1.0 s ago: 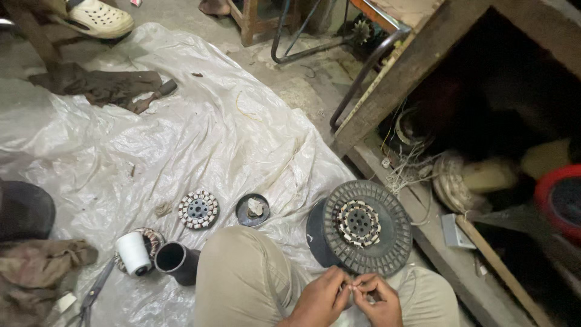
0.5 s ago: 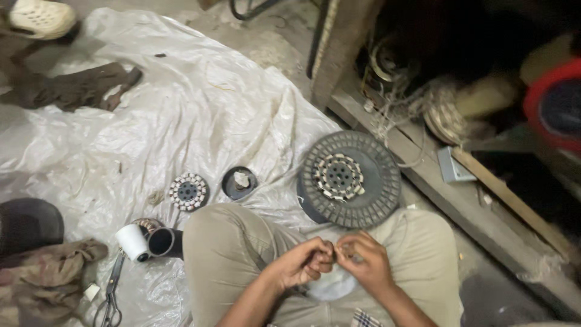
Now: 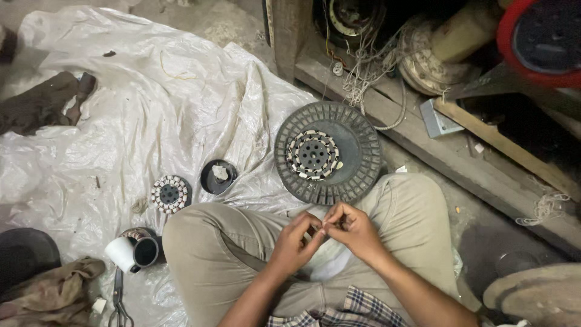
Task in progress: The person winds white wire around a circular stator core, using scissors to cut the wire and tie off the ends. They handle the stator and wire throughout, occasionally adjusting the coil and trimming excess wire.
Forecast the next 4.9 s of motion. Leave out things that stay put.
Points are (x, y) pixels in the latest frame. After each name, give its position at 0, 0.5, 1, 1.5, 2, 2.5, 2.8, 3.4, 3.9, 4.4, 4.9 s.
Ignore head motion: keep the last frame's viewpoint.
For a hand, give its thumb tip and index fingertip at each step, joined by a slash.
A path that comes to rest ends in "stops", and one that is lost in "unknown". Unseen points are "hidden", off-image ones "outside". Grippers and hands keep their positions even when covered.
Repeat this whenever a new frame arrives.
thin wire strand: (323, 228) (314, 232) (315, 222) (314, 223) (313, 229) (316, 234) (312, 249) stops
short white wire piece: hidden (283, 184) (283, 184) (283, 184) (283, 184) (283, 184) (283, 184) (283, 184) (300, 180) (315, 176) (318, 180)
left hand: (322, 232)/(319, 227) (308, 226)/(306, 235) (308, 219)/(308, 234) (309, 216)/(309, 227) (308, 218)/(308, 230) (261, 277)/(263, 287) (229, 135)/(247, 132) (299, 179)/(298, 171) (321, 183)/(321, 177) (318, 184)/(312, 173) (312, 178)/(308, 176)
right hand: (327, 228)/(333, 224) (321, 240)/(324, 238) (324, 226)/(322, 219) (323, 225)/(322, 221) (319, 232)/(332, 231) (316, 235)/(327, 247) (311, 249)/(321, 251) (312, 248)/(320, 244) (311, 255)/(316, 249) stops

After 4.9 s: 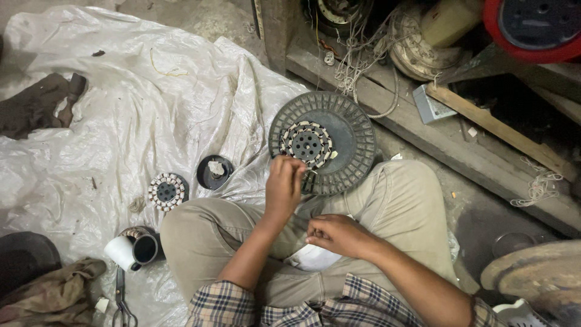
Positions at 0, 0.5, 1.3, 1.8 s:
thin wire strand: (308, 238) (310, 226) stops
left hand: (304, 168)/(300, 166) (315, 174)/(313, 169) stops
right hand: (308, 243)/(313, 236) (310, 230)/(315, 225) stops

